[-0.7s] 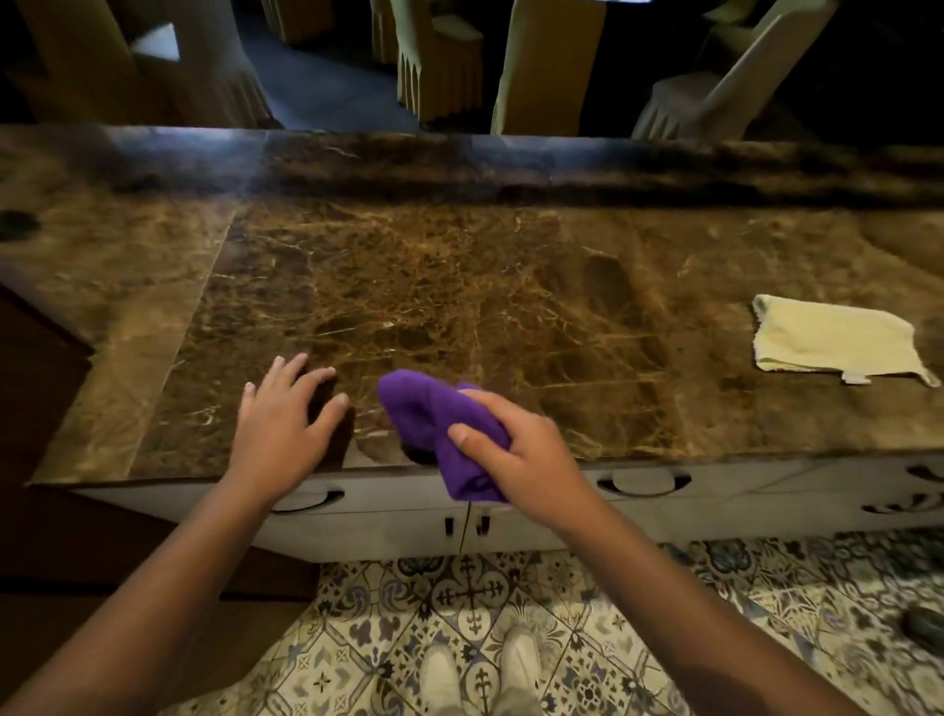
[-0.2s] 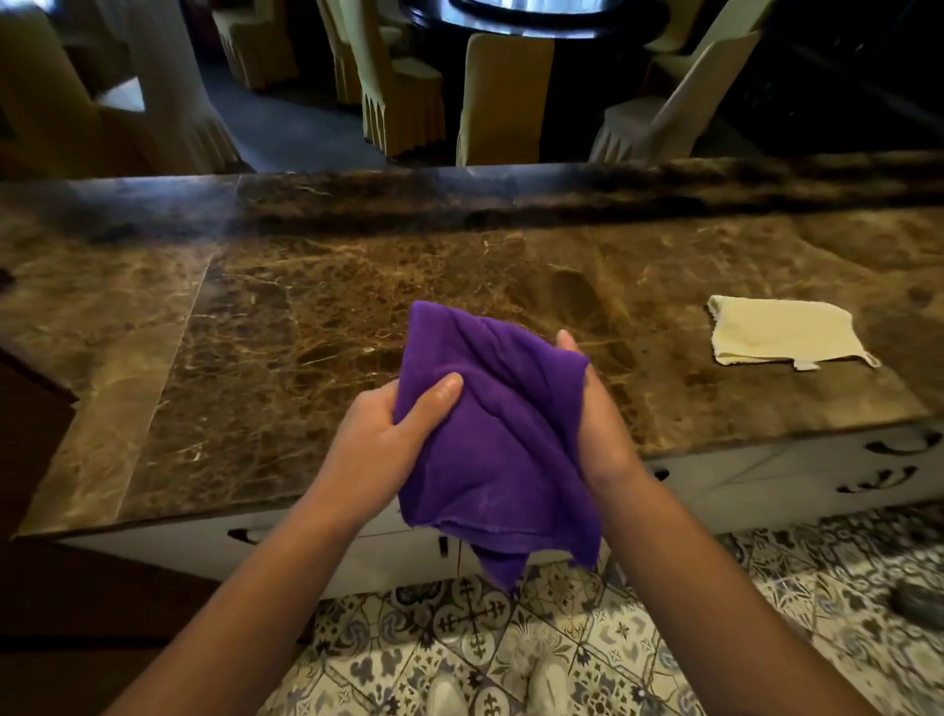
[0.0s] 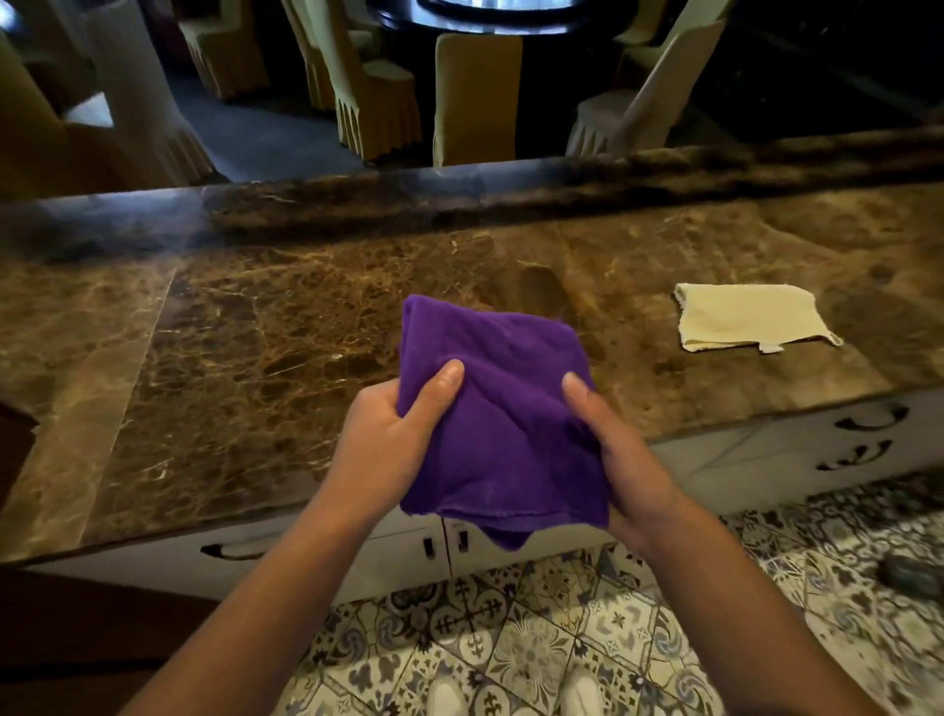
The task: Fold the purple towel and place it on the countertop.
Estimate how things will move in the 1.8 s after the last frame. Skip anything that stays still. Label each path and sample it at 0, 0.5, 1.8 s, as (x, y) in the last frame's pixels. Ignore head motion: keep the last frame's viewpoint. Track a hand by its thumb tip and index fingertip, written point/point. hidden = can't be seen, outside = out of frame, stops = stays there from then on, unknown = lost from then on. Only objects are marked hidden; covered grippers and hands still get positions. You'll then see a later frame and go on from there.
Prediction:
purple towel: (504, 416) (829, 415) (933, 295)
left hand: (457, 367)/(460, 418) (809, 367)/(763, 417) (917, 278)/(917, 311)
right hand: (563, 376)/(511, 389) (889, 397)/(830, 392) outside/(936, 283)

